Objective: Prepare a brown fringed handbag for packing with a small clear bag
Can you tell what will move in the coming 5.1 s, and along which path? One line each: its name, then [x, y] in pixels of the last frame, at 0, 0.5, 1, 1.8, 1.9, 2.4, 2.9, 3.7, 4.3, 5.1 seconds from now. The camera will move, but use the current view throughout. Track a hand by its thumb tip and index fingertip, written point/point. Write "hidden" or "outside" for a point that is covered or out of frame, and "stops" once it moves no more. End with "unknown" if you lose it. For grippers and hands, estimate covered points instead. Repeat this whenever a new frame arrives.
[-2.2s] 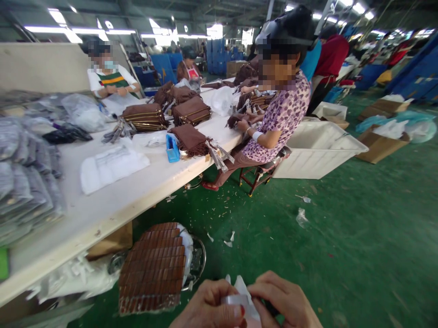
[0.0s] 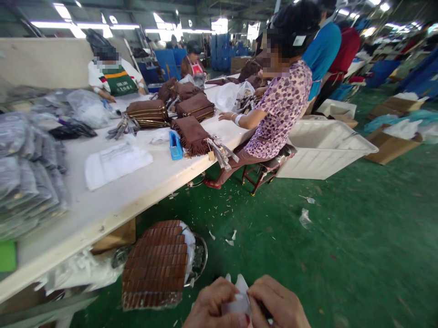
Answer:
small clear tape roll: [235, 306] [224, 302] [199, 289] [217, 222] [223, 217] [238, 197] [235, 192] [188, 164] [171, 156] [168, 138]
black plastic tape spindle: hidden hidden hidden hidden hidden [257, 191] [250, 187] [200, 158] hidden hidden
left hand: [247, 322]/[238, 325] [226, 313]/[234, 310] unknown
right hand: [255, 296]/[248, 309] [239, 304]/[229, 309] [209, 286]/[206, 293] [223, 216]/[223, 227] [230, 213]/[229, 222] [247, 193]/[245, 196] [244, 189]/[244, 191] [196, 160]/[196, 161] [177, 151]/[179, 156] [175, 135]/[167, 132]

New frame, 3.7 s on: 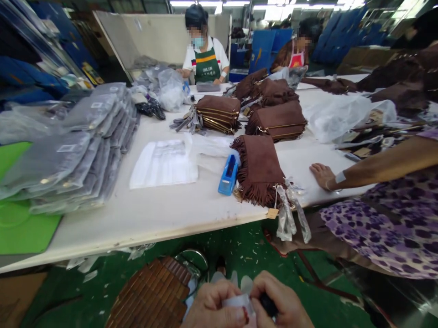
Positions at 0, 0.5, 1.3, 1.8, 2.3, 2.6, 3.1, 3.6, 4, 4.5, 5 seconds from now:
small clear tape roll: [237, 303] [213, 255] [222, 207] [212, 188] [205, 184] [205, 185] [207, 186] [207, 188] [207, 184] [205, 181] [206, 185]
left hand: [244, 316]/[241, 319] [221, 258]/[214, 273] [227, 206]/[230, 216] [213, 187]/[215, 195] [207, 181]/[210, 189] [206, 184]/[211, 194] [207, 185]/[213, 195] [208, 187]/[214, 196] [207, 178]/[216, 187] [202, 177]/[212, 185] [203, 182]/[209, 199]
right hand: [256, 299]/[255, 309] [228, 251]/[228, 260] [237, 203]/[226, 195] [220, 185]/[211, 188] [212, 181]/[206, 185] [210, 178]/[205, 184] [212, 180]/[207, 186] [211, 179]/[207, 187] [211, 179]/[207, 186] [217, 176]/[209, 176] [213, 174]/[210, 187]

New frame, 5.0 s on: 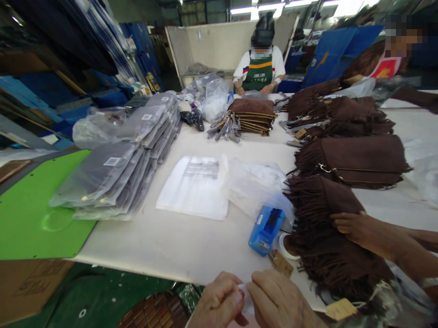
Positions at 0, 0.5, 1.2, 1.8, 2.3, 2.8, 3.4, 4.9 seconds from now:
small clear tape roll: [245, 295] [244, 289] [242, 298] [241, 300] [239, 303] [239, 298] [240, 298] [233, 292]
black plastic tape spindle: hidden hidden [264, 295] [267, 294] [262, 298] [261, 295] hidden [261, 277]
left hand: [243, 294]/[244, 313] [241, 288]/[245, 304] [239, 293]/[242, 307] [239, 293]/[244, 306] [236, 293]/[241, 307] [235, 289]/[240, 306] [234, 290]/[244, 300] [227, 290]/[234, 309]
right hand: [262, 290]/[252, 303] [259, 286]/[242, 281] [255, 286]/[244, 295] [250, 295]/[244, 300] [250, 294]/[246, 303] [247, 288]/[244, 298] [250, 278]/[242, 279] [243, 282]/[246, 286]

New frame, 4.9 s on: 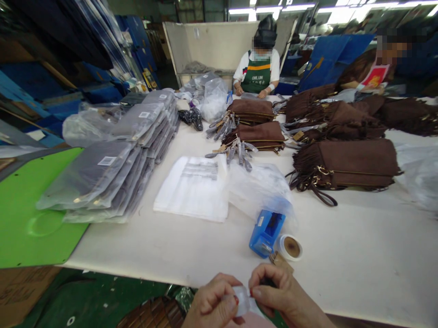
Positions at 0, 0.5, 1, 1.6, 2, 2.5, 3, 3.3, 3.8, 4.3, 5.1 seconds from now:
small clear tape roll: [240, 300] [236, 295] [224, 273] [226, 244] [231, 246] [233, 249] [230, 256] [225, 259] [213, 256] [213, 259] [215, 256]
black plastic tape spindle: [268, 283] [262, 277] [261, 260] [254, 259] [249, 258] [243, 256] [239, 264] [233, 266] [213, 255] stops
left hand: [236, 298]/[241, 318] [232, 295]/[238, 313] [218, 266]/[229, 270] [216, 235]/[223, 234] [226, 242]/[231, 233] [230, 252]/[235, 237] [227, 261]/[233, 244] [220, 265]/[229, 248] [209, 264]/[215, 242] [215, 265]/[217, 247] [221, 264]/[218, 246]
right hand: [251, 290]/[253, 293] [249, 295]/[249, 289] [246, 265]/[243, 259] unknown

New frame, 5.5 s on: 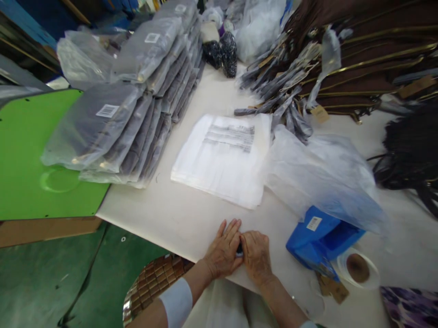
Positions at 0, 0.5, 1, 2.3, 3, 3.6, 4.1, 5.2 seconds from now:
small clear tape roll: [240, 250] [244, 264] [256, 269] [255, 264] [254, 263] [268, 288] [363, 279] [351, 229]
black plastic tape spindle: [240, 248] [244, 265] [256, 268] [255, 264] [254, 262] [265, 288] [366, 282] [350, 230]
left hand: [245, 257]/[244, 236] [255, 279]/[248, 252] [255, 276]/[250, 257] [248, 246]/[250, 250] [248, 257]/[250, 259] [269, 296]/[270, 277] [349, 289]/[392, 282] [327, 215]/[349, 210]
right hand: [243, 237]/[239, 244] [272, 267]/[254, 259] [262, 267]/[256, 255] [263, 256]/[258, 261] [263, 255]/[257, 259] [284, 290]/[279, 286] [357, 292]/[375, 265] [342, 235]/[350, 217]

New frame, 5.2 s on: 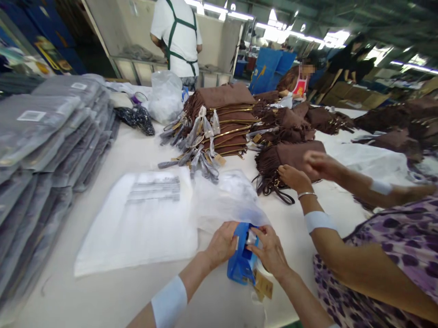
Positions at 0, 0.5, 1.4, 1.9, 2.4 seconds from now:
left hand: [235, 237]/[244, 227] [245, 252]/[254, 231] [247, 251]/[250, 240] [242, 246]/[255, 235] [233, 246]/[244, 233]
right hand: [250, 244]/[249, 229] [262, 252]/[260, 247] [257, 249]/[251, 248] [255, 268]/[252, 270] [251, 291]/[244, 286]

